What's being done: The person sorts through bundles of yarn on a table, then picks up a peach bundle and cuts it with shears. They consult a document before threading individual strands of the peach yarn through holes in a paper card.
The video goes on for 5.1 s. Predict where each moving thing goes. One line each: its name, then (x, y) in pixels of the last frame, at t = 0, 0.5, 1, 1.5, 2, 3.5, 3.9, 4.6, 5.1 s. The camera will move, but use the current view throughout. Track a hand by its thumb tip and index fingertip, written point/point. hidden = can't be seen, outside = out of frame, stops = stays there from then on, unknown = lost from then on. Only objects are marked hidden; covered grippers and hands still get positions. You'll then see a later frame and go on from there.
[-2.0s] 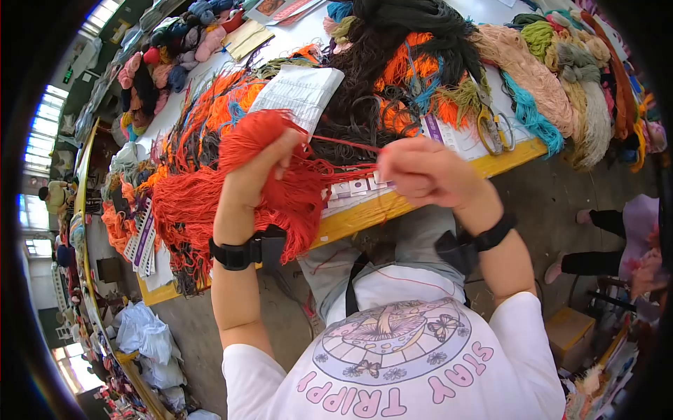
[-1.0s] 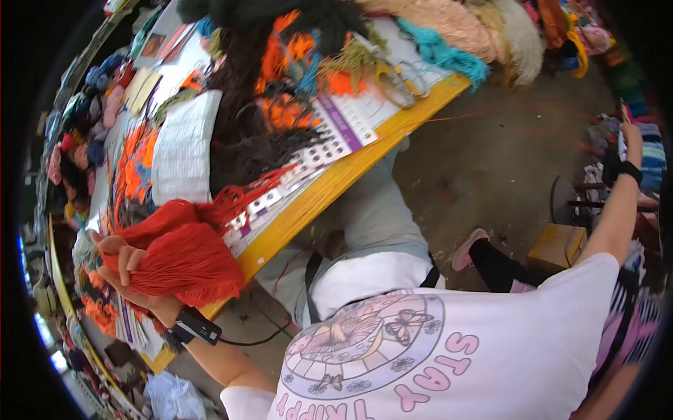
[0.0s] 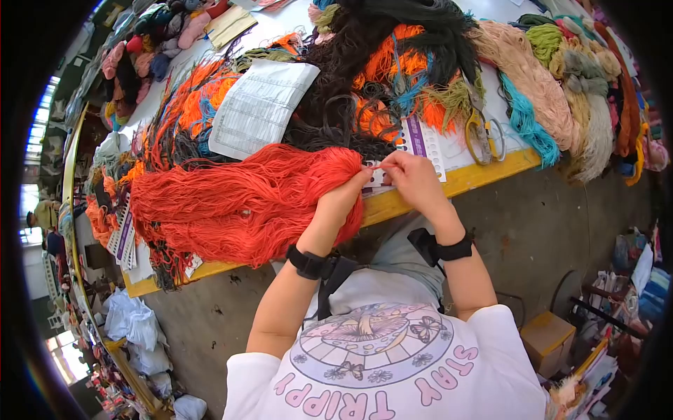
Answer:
red yarn bundle: (244, 205) (250, 204) (250, 202) (252, 200) (206, 200) (232, 195) (248, 180) (261, 194) (263, 194)
left hand: (368, 170)/(371, 175) (379, 166)/(375, 174) (377, 167)/(381, 172) (389, 175)/(391, 179) (173, 161)/(190, 157) (214, 147)/(227, 135) (338, 148)/(344, 153) (392, 165)/(389, 167) (391, 171)/(393, 174)
right hand: (385, 163)/(385, 169) (394, 158)/(393, 160) (387, 170)/(388, 165) (391, 150)/(393, 164) (391, 154)/(391, 159) (480, 164)/(479, 165) (501, 161)/(490, 156) (409, 164)/(408, 166) (401, 173)/(402, 166)

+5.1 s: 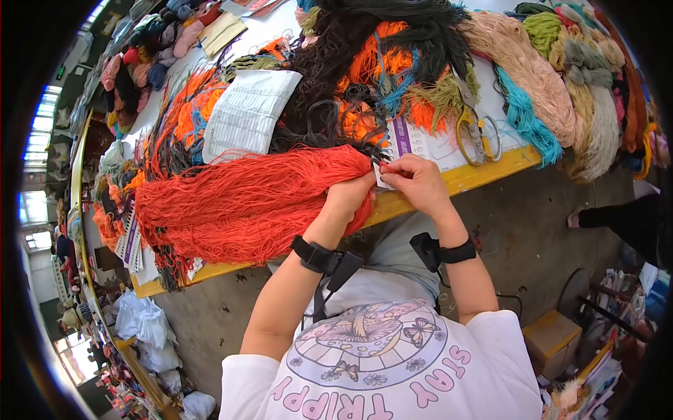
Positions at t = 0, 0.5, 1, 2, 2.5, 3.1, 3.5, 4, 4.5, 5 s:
red yarn bundle: (250, 203) (248, 204) (223, 201) (226, 218) (221, 207) (250, 198) (253, 201) (255, 201) (245, 200) (229, 192)
left hand: (376, 176)/(379, 178) (380, 178)/(382, 181) (189, 164)/(199, 160) (318, 169)/(343, 170) (180, 171)/(196, 144) (391, 177)/(392, 183) (386, 172)/(383, 177) (385, 170)/(387, 178) (351, 151)/(360, 159) (205, 139)/(207, 145)
right hand: (386, 178)/(387, 171) (389, 162)/(393, 174) (389, 161)/(389, 162) (343, 184)/(339, 181) (487, 175)/(490, 178) (397, 178)/(386, 172) (403, 169)/(404, 169) (397, 175)/(398, 171) (394, 172)/(400, 175) (397, 161)/(396, 157)

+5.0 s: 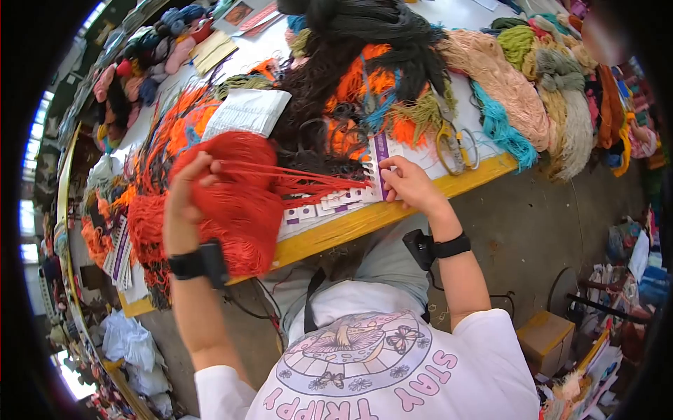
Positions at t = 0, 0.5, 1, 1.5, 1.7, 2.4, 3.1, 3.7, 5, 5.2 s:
red yarn bundle: (226, 205) (146, 237) (240, 217) (222, 223) (210, 227) (189, 221) hidden (177, 374) (158, 331) (183, 348)
left hand: (205, 153)/(205, 158) (146, 192)/(154, 172) (386, 177)/(385, 166) (236, 167)/(251, 167) (213, 187)/(223, 189) (121, 193)/(125, 182) unknown
right hand: (383, 174)/(381, 171) (372, 186)/(378, 155) (379, 196)/(387, 144) (381, 199)/(374, 161) (381, 198)/(379, 164) (382, 196)/(385, 159) (359, 193)/(352, 168) (198, 360)/(187, 359) (174, 338)/(173, 334) (191, 316)/(185, 316)

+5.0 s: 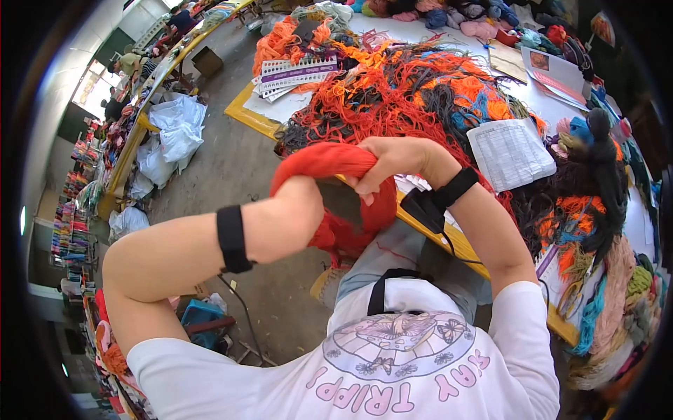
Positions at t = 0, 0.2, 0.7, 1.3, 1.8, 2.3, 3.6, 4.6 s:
red yarn bundle: (336, 168) (334, 209) (314, 154) (345, 188) (344, 171) (386, 173) (606, 199) (592, 185)
left hand: (287, 238)/(285, 232) (290, 246)/(284, 243) (286, 160)/(312, 93) (364, 195)/(361, 137) (375, 167)/(366, 153) (359, 154)/(357, 138) (500, 166)/(502, 149) (445, 135)/(446, 129)
right hand: (362, 197)/(354, 190) (377, 199)/(358, 189) (327, 187)/(329, 134) (381, 180)/(348, 131) (375, 180)/(387, 140) (424, 185)/(429, 137) (596, 170)/(618, 159) (616, 146)/(616, 148)

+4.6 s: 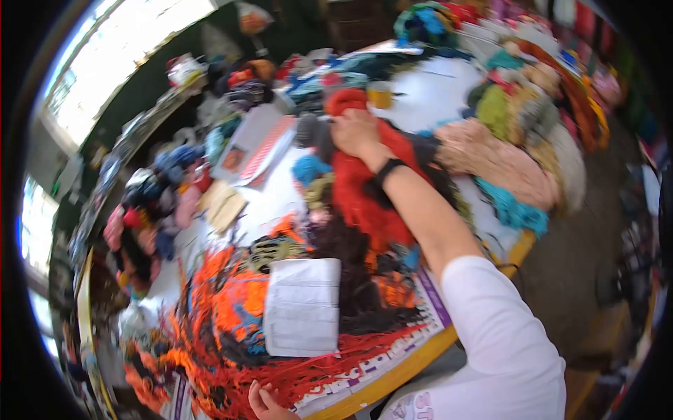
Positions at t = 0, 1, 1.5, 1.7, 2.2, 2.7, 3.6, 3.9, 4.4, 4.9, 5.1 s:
peach yarn bundle: (496, 163) (501, 126) (461, 212) (404, 297) outside hidden outside outside outside outside outside
left hand: (263, 392)/(258, 384) outside/(278, 417) unknown
right hand: (335, 128)/(339, 124) (521, 87)/(520, 88) unknown

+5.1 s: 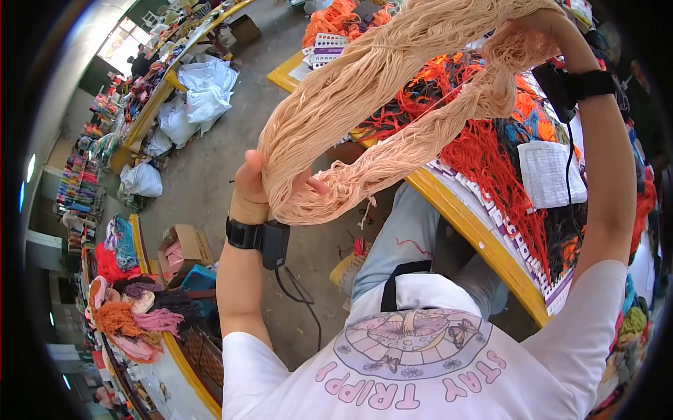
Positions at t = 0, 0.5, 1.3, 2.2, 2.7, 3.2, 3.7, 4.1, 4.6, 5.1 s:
peach yarn bundle: (389, 105) (421, 128) (382, 103) (391, 142) (371, 152) (364, 141) (371, 130) (378, 117) (416, 155) (405, 159)
left hand: (243, 144)/(309, 131) (322, 132)/(370, 129) (247, 42)/(337, 11) (211, 124)/(312, 80) (216, 152)/(308, 102) (220, 129)/(308, 78) unknown
right hand: (499, 18)/(492, 2) (491, 34)/(483, 21) (457, 108)/(443, 109) (521, 151)/(513, 138) (446, 150)/(440, 145) (365, 244)/(350, 205) unknown

